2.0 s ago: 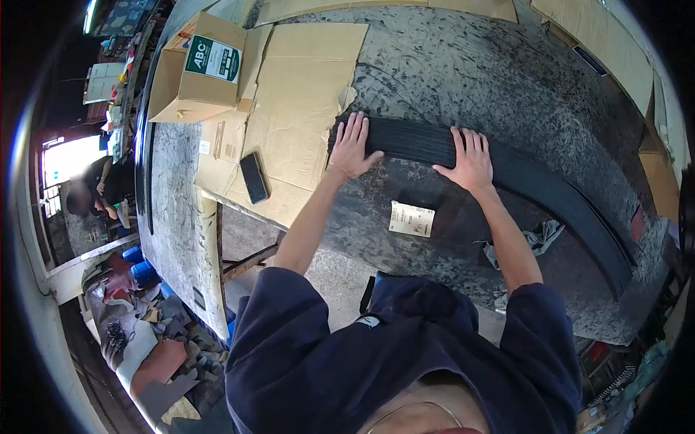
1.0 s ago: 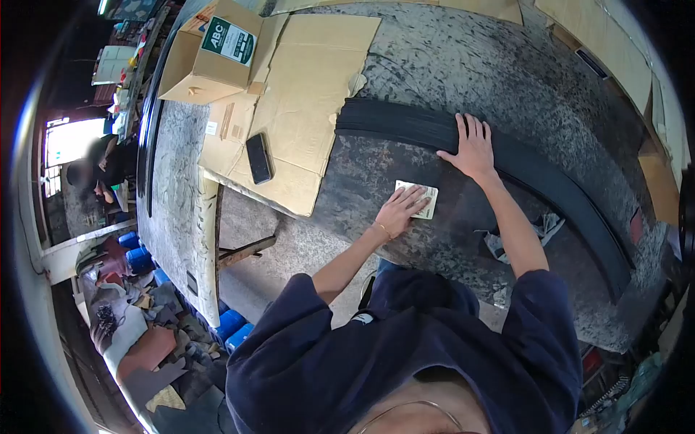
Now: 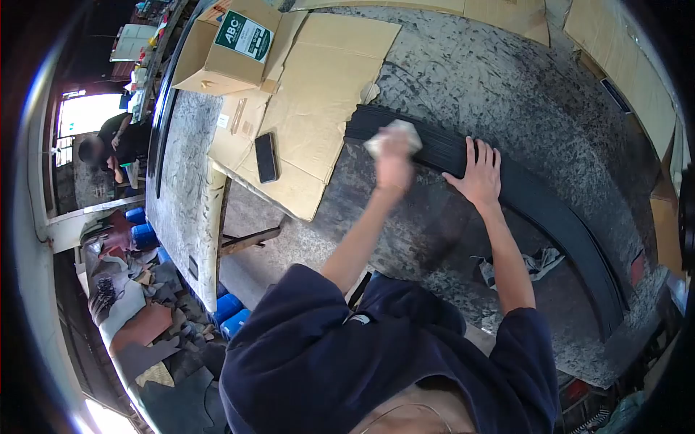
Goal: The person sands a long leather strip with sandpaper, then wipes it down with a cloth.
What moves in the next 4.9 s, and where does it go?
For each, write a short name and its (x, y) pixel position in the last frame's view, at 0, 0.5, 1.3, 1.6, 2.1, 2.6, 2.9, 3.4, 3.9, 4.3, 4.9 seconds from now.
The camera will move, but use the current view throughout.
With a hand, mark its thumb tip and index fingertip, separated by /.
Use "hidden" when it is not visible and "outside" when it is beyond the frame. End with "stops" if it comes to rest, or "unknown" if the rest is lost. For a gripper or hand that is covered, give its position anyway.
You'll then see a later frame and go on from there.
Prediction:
folded cream sandpaper: (393, 140) (363, 128) (384, 116) (403, 122) (388, 121) (398, 127) (417, 132) (405, 132) (408, 137) (404, 139) (399, 146)
left hand: (405, 156)/(405, 135) (392, 151)/(395, 135) (400, 128)/(393, 112) (407, 141)/(412, 122) (396, 132)/(400, 116) (400, 141)/(403, 123) (405, 142)/(408, 123) (388, 138)/(396, 121) (392, 142)/(395, 126) (391, 144)/(395, 127) (390, 156)/(393, 138)
right hand: (447, 176)/(469, 139) (449, 173)/(471, 137) (448, 174)/(471, 139) (447, 174)/(470, 139) (428, 166)/(452, 128) (417, 163)/(440, 129) (419, 163)/(444, 124) (418, 163)/(447, 120) stops

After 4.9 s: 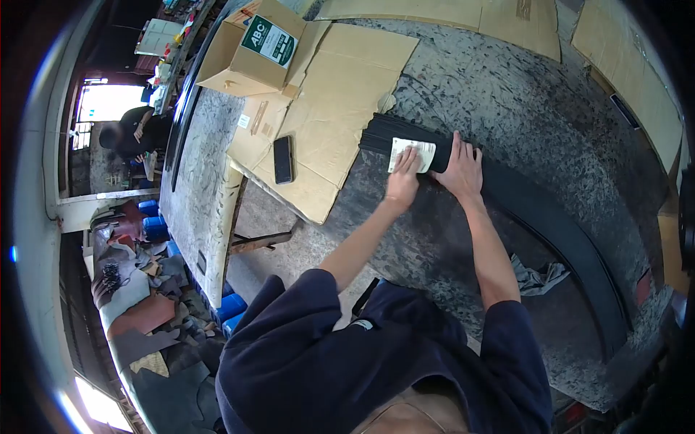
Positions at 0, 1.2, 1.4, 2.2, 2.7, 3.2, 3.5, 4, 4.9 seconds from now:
folded cream sandpaper: (412, 156) (409, 163) (422, 160) (371, 137) (379, 125) (372, 125) (398, 132) (387, 134) (385, 144)
left hand: (402, 165)/(406, 148) (404, 174)/(409, 154) (421, 176)/(424, 160) (392, 154)/(394, 134) (397, 145)/(401, 122) (385, 143)/(390, 123) (392, 143)/(398, 124) (389, 151)/(396, 130) (396, 159)/(404, 137)
right hand: (430, 172)/(459, 131) (431, 174)/(451, 141) (438, 174)/(453, 142) (431, 173)/(453, 141) (429, 173)/(452, 141) (425, 170)/(447, 140) (408, 164)/(428, 133) (407, 164)/(427, 134) (425, 171)/(448, 137)

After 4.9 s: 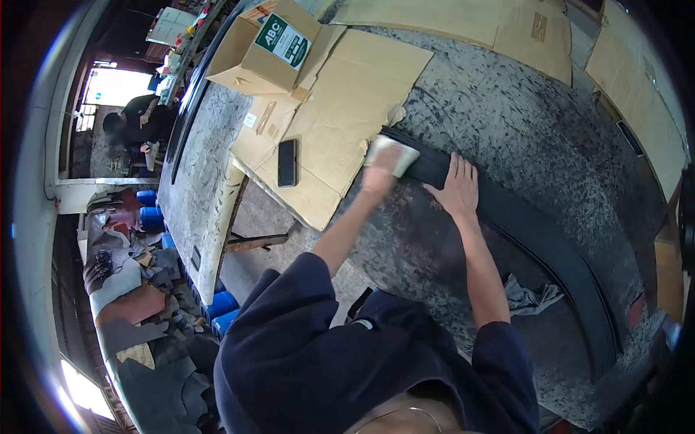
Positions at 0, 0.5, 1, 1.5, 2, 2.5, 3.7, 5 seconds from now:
folded cream sandpaper: (392, 156) (392, 154) (374, 154) (398, 170) (348, 156) (391, 167) (406, 172) (427, 171)
left hand: (402, 172)/(412, 150) (402, 176)/(410, 155) (388, 175)/(394, 153) (393, 185)/(406, 166) (367, 172)/(362, 148) (390, 179)/(398, 161) (401, 183)/(412, 162) (414, 183)/(423, 161)
right hand: (430, 186)/(456, 153) (430, 184)/(454, 156) (429, 185)/(454, 156) (430, 185)/(454, 156) (430, 185)/(454, 156) (429, 184)/(454, 155) (429, 189)/(455, 155) (456, 200)/(479, 169)

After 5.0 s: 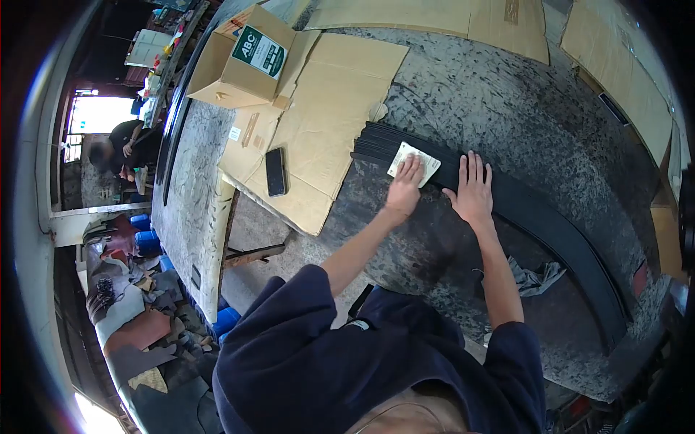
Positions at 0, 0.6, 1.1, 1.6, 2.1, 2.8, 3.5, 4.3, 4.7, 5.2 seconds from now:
folded cream sandpaper: (414, 165) (423, 149) (364, 127) (436, 150) (371, 130) (394, 134) (409, 150) (412, 150) (418, 153) (391, 150)
left hand: (403, 178)/(409, 155) (415, 160)/(421, 140) (379, 142)/(377, 124) (424, 163)/(428, 142) (380, 139)/(380, 125) (392, 147)/(395, 128) (410, 164)/(419, 144) (408, 168)/(418, 146) (419, 173)/(430, 153) (399, 166)/(397, 143)
right hand: (447, 190)/(466, 156) (446, 188)/(465, 156) (448, 188)/(467, 156) (447, 188)/(467, 156) (413, 174)/(435, 141) (414, 176)/(437, 144) (417, 176)/(439, 142) (436, 184)/(472, 148) (453, 195)/(479, 157) (467, 201)/(501, 166)

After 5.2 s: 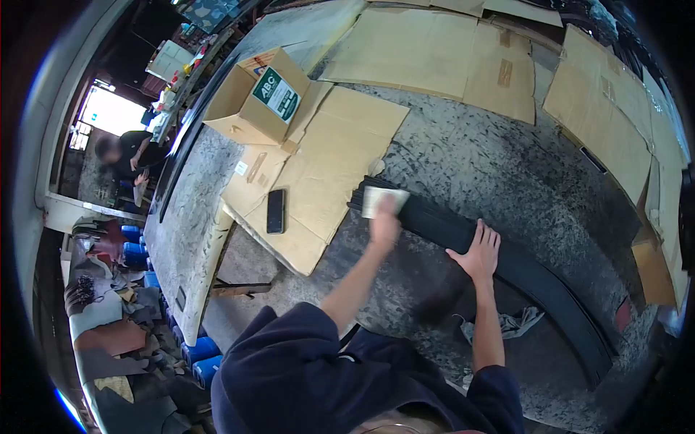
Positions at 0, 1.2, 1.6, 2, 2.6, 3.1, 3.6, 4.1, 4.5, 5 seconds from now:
folded cream sandpaper: (384, 203) (397, 211) (435, 226) (420, 228) (405, 218) (392, 220) (394, 218) (364, 205) (357, 200) (403, 206)
left hand: (390, 218)/(391, 197) (406, 226)/(408, 211) (437, 243)/(446, 225) (409, 239)/(419, 222) (405, 237)/(410, 216) (392, 237)/(399, 221) (390, 231)/(401, 220) (367, 217)/(373, 197) (370, 217)/(373, 196) (399, 215)/(405, 198)
right hand: (450, 251)/(482, 220) (449, 250)/(479, 219) (450, 249)/(480, 220) (450, 250)/(481, 222) (451, 250)/(482, 222) (451, 250)/(479, 223) (411, 234)/(433, 201) (413, 235)/(435, 203) (432, 242)/(455, 214) (433, 241)/(459, 216)

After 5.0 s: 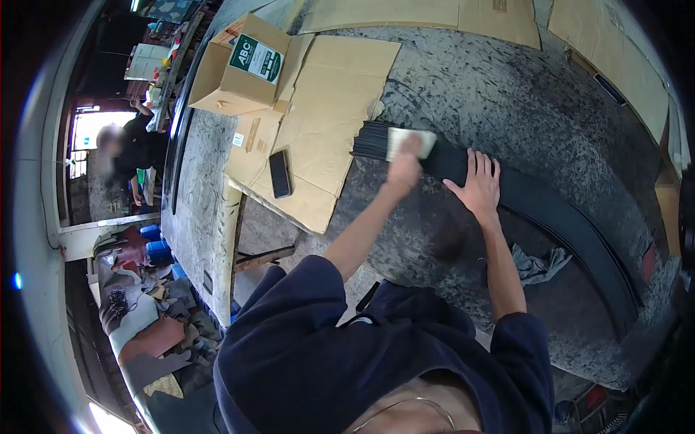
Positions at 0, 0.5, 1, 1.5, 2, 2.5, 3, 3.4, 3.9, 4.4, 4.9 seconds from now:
folded cream sandpaper: (410, 145) (364, 129) (415, 145) (403, 150) (376, 146) (391, 151) (408, 154) (399, 157) (409, 167) (413, 171) (373, 157)
left hand: (407, 156)/(411, 137) (375, 145)/(380, 123) (403, 156)/(415, 137) (398, 164)/(405, 143) (393, 162)/(394, 141) (387, 167)/(396, 146) (399, 169)/(407, 146) (391, 169)/(400, 151) (410, 185)/(420, 164) (414, 182)/(424, 161) (384, 170)/(384, 148)
right hand: (448, 180)/(472, 151) (448, 180)/(472, 150) (447, 182)/(471, 152) (448, 180)/(471, 151) (448, 180)/(472, 150) (448, 179)/(472, 149) (447, 179)/(471, 150) (448, 179)/(472, 150) (447, 181)/(470, 151) (429, 177)/(437, 143) (423, 174)/(435, 141)

